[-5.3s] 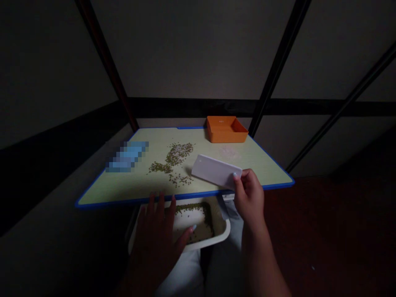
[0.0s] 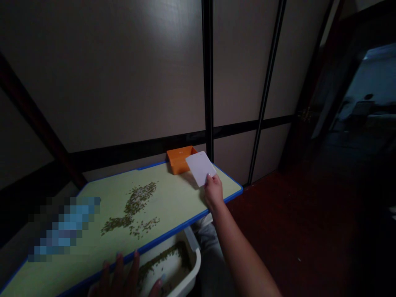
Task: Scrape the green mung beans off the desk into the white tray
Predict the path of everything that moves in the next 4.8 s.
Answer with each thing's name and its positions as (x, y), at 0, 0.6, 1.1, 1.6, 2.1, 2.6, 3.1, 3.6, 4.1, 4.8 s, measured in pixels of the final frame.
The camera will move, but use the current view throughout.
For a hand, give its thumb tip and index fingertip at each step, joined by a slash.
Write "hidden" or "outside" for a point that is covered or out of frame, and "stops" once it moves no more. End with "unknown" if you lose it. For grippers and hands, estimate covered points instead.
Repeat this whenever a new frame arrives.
white plastic scraper: (201, 167) (199, 172) (191, 179) (178, 199) (174, 202) (177, 201) (177, 200) (180, 203) stops
right hand: (206, 174)/(202, 169) (207, 175)/(213, 167) (200, 180)/(204, 168) (188, 191)/(186, 179) (184, 193)/(180, 183) stops

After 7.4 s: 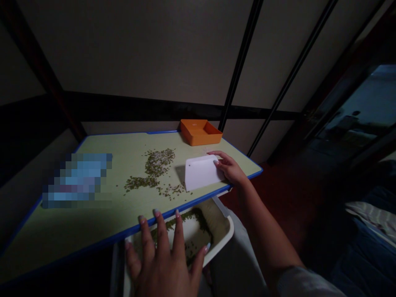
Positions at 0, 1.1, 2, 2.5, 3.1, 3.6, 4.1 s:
white plastic scraper: (203, 172) (201, 176) (198, 180) (198, 181) (199, 181) (205, 166) (206, 164)
small cluster of green mung beans: (173, 191) (181, 193) (189, 200) (190, 201) (190, 202) hidden hidden
left hand: (192, 245)/(178, 216) (193, 248)/(178, 221) (179, 250)/(168, 217) (185, 250)/(165, 218) (184, 249)/(165, 219) (185, 250)/(165, 219) (186, 251)/(165, 218)
right hand: (213, 164)/(209, 155) (211, 167)/(207, 159) (208, 169)/(202, 160) (209, 170)/(202, 163) (208, 170)/(203, 163) (216, 162)/(213, 153) (218, 161)/(216, 153)

